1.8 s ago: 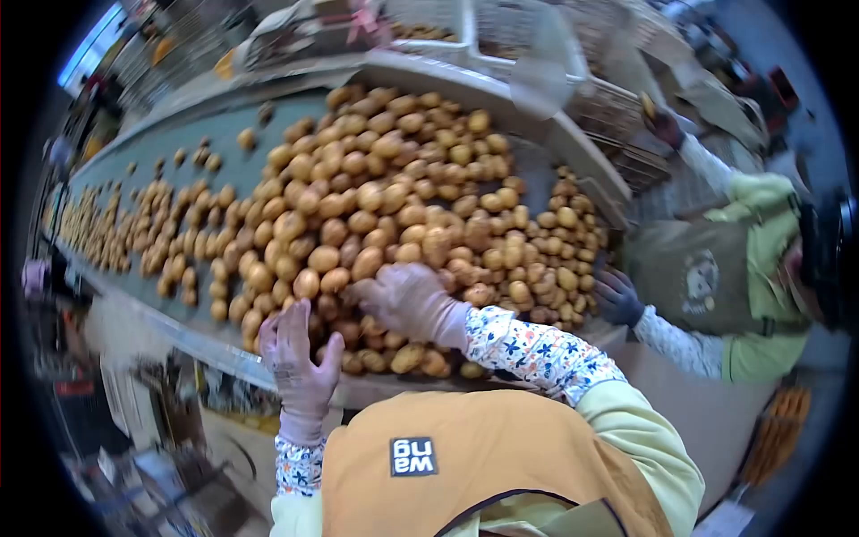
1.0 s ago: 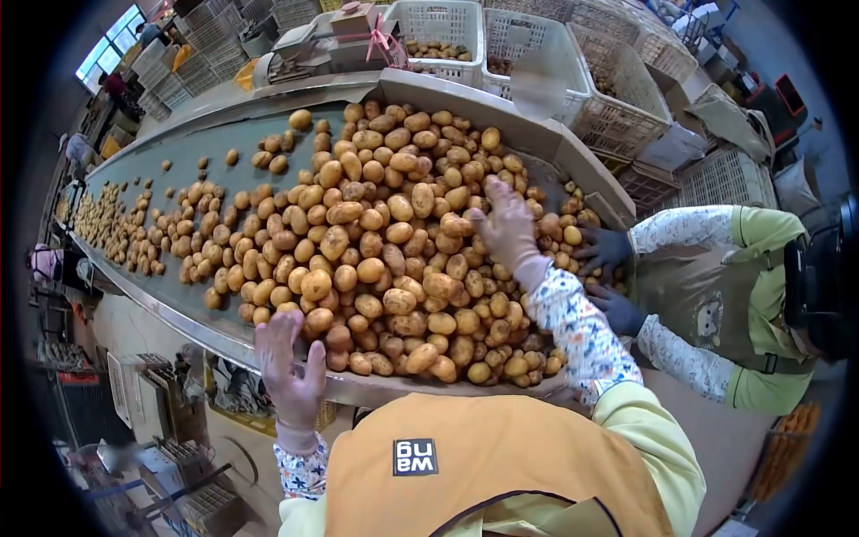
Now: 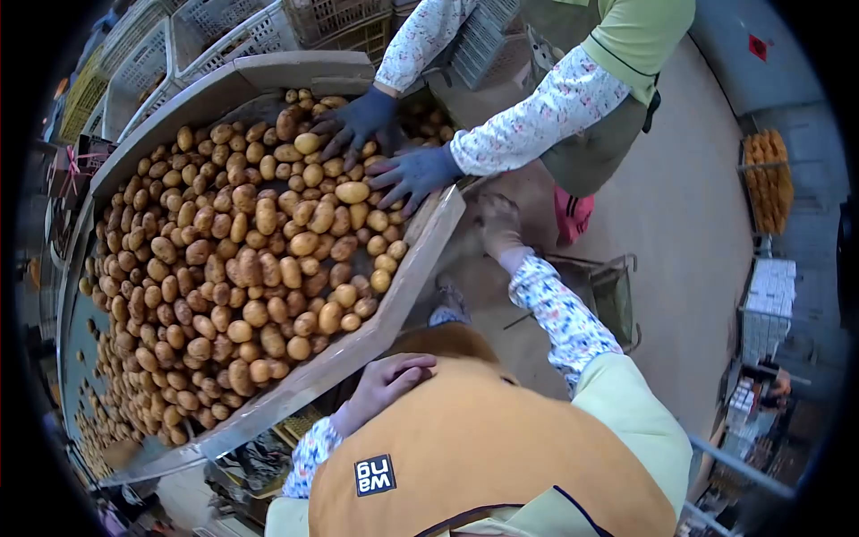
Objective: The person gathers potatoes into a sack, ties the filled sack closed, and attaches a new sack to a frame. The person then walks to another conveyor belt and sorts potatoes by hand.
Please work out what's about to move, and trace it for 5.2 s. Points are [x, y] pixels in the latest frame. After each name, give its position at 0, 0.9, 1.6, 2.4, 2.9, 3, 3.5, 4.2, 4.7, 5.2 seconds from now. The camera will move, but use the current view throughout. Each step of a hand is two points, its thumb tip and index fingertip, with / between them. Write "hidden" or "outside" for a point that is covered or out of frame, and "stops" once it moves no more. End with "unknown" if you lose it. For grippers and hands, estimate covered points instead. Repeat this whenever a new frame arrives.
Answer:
olive sack filled with potatoes: hidden [489, 283] [542, 378] [530, 372] [511, 393] [513, 395] [521, 399] [513, 362] [543, 454] [546, 479]
metal sack-holder frame: hidden [515, 296] [566, 408] [513, 419] [525, 450] [534, 454] [534, 454] [534, 454] hidden hidden
left hand: [419, 378]/[424, 362] [449, 477]/[446, 472] [550, 402]/[537, 402] [541, 407]/[541, 407] [515, 421]/[517, 418] [519, 422]/[518, 419] [527, 420]/[525, 419] [532, 393]/[531, 389] [582, 459]/[584, 454] [571, 448]/[570, 445]
right hand: [478, 212]/[479, 197] [498, 339]/[494, 327] [583, 374]/[577, 367] [586, 331]/[584, 321] [508, 331]/[518, 334] [475, 347]/[483, 342] [473, 351]/[473, 352] [542, 333]/[535, 321] [538, 428]/[536, 424] [530, 497]/[526, 495]

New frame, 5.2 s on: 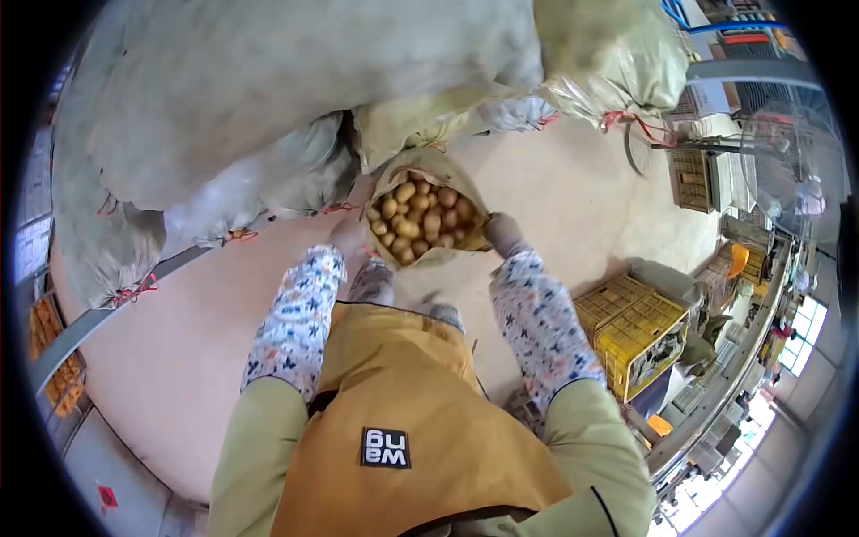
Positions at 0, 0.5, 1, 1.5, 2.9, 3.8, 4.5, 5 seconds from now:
olive sack filled with potatoes: [425, 208] [431, 209] [425, 194] [411, 185] [415, 195] [402, 188] [395, 185] [409, 204]
left hand: [363, 246]/[365, 253] [364, 234]/[364, 235] [406, 244]/[409, 257] [459, 276]/[443, 221] [373, 216]/[365, 217] [424, 247]/[429, 243] [394, 247]/[387, 256] [369, 251]/[361, 260]
right hand: [483, 229]/[485, 226] [512, 214]/[509, 218] [489, 236]/[494, 258] [497, 163]/[486, 166] [432, 183]/[439, 178] [417, 192]/[419, 167] [430, 182]/[438, 196] [456, 163]/[461, 178]

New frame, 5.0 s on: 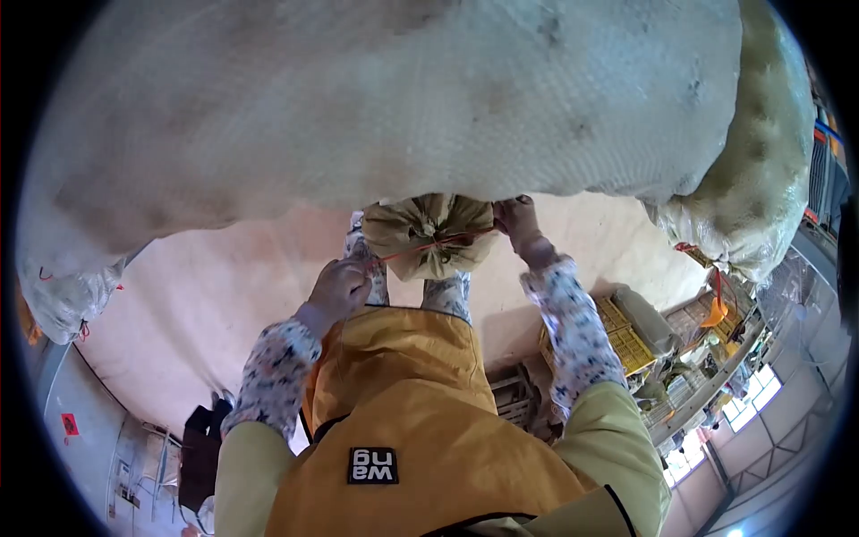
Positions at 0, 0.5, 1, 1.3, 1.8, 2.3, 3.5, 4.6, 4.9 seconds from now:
olive sack filled with potatoes: [429, 235] [435, 209] [429, 221] [418, 212] [412, 202] [434, 216] [441, 231] hidden hidden
left hand: [372, 282]/[360, 290] [451, 260]/[451, 248] [432, 237]/[434, 238] [444, 251]/[441, 242] [427, 219]/[427, 194] [428, 243]/[429, 225] [399, 290]/[392, 281] [571, 348]/[566, 341] [602, 390]/[599, 382]
right hand: [495, 196]/[496, 215] [455, 241]/[470, 253] [489, 233]/[479, 245] [385, 265]/[387, 262] [438, 243]/[434, 216] [439, 231]/[438, 229] [575, 299]/[576, 297] [512, 419]/[513, 417] [574, 497]/[573, 500]

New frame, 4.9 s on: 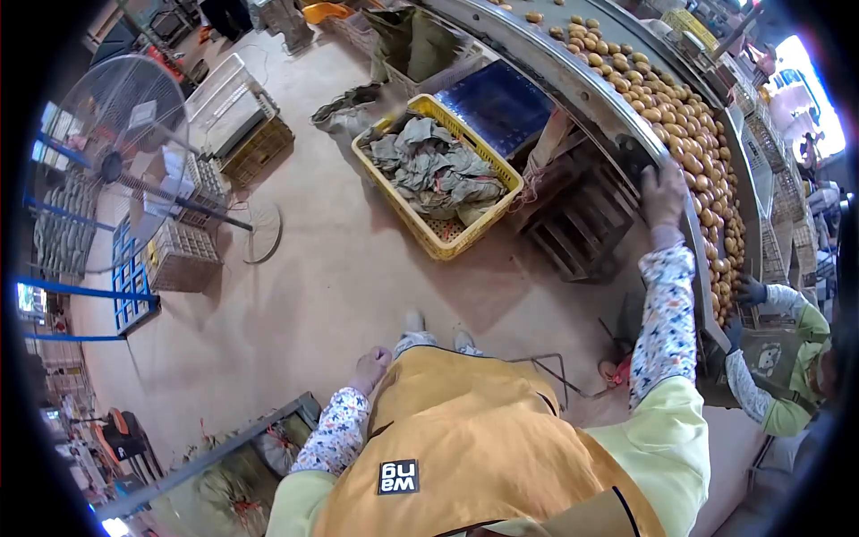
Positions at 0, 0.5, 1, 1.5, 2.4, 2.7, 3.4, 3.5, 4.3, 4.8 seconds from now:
empty olive sack with red drawstring: [472, 212] [436, 179] [463, 143] [499, 293] [655, 469] [661, 492] [637, 494] [630, 488] [622, 458] [601, 434]
left hand: [391, 354]/[389, 352] [439, 206]/[434, 211] [453, 209]/[449, 220] [511, 399]/[506, 389] [644, 442]/[645, 442] [610, 470]/[616, 464] [602, 478]/[598, 473] [593, 467]/[588, 460] [560, 450]/[561, 444] [540, 425]/[540, 414]
right hand: [646, 172]/[656, 161] [671, 158]/[672, 155] [666, 156]/[669, 156] [494, 308]/[498, 287] [583, 477]/[604, 477] [636, 477]/[632, 474] [595, 469]/[605, 457] [599, 469]/[607, 456] [626, 437]/[622, 429] [610, 399]/[607, 393]

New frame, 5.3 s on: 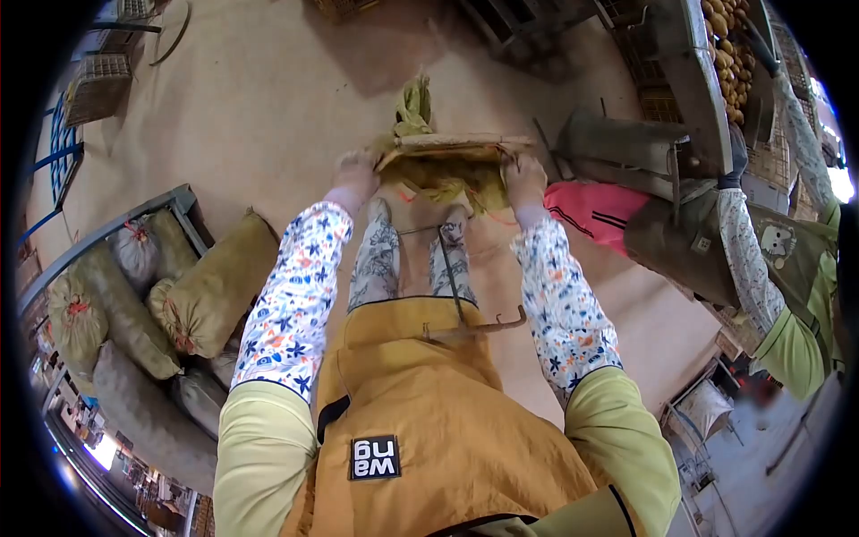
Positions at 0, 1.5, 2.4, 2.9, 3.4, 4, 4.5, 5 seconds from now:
metal sack-holder frame: [446, 242] [453, 245] [482, 253] [507, 283] [503, 285] [505, 303] [534, 307] [534, 307]
empty olive sack with red drawstring: [440, 168] [452, 243] [472, 257] [507, 279] [505, 282] [507, 299] [541, 317] [541, 317]
left hand: [377, 168]/[379, 154] [418, 304]/[421, 312] [375, 276]/[379, 281] [380, 272]/[381, 271] [311, 233]/[313, 234] [286, 90]/[291, 96] outside unknown
right hand: [507, 165]/[515, 164] [503, 296]/[523, 291] [499, 325]/[506, 318] [458, 337]/[469, 331] [473, 338]/[465, 335] [446, 306]/[448, 309] [692, 16]/[710, 26] unknown

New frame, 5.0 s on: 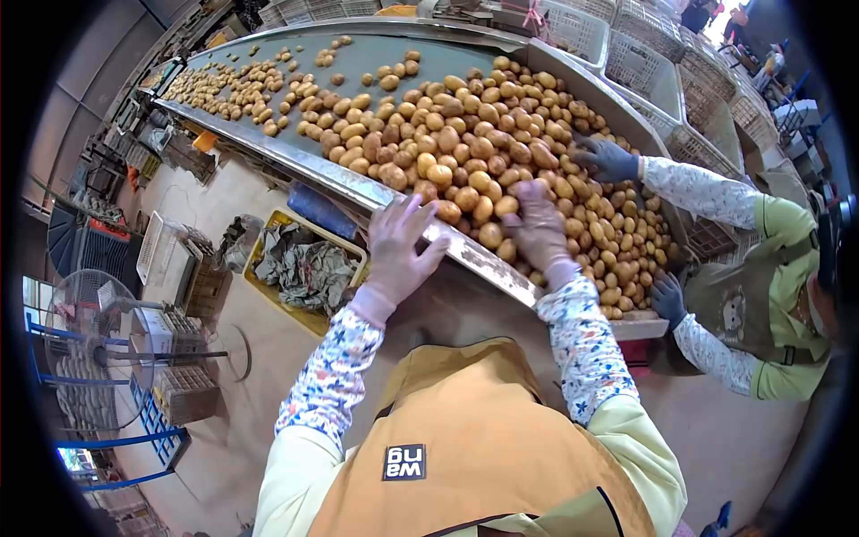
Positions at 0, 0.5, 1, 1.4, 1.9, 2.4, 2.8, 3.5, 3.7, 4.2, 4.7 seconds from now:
left hand: [444, 243]/[432, 206] [396, 189]/[398, 161] [338, 161]/[337, 140] [317, 149]/[313, 131] [294, 150]/[291, 139] [236, 278]/[244, 269] [197, 375]/[202, 375] [187, 323]/[193, 320] [186, 339]/[194, 333] [194, 391]/[206, 385] [187, 392]/[195, 382]
right hand: [510, 225]/[523, 193] [533, 182]/[548, 170] [442, 97]/[448, 91] [391, 94]/[396, 71] [357, 87]/[363, 81] [377, 13]/[396, 7] [249, 139]/[261, 119] [195, 244]/[216, 223] [262, 406]/[285, 406] [285, 505]/[286, 499] [317, 459]/[319, 457]

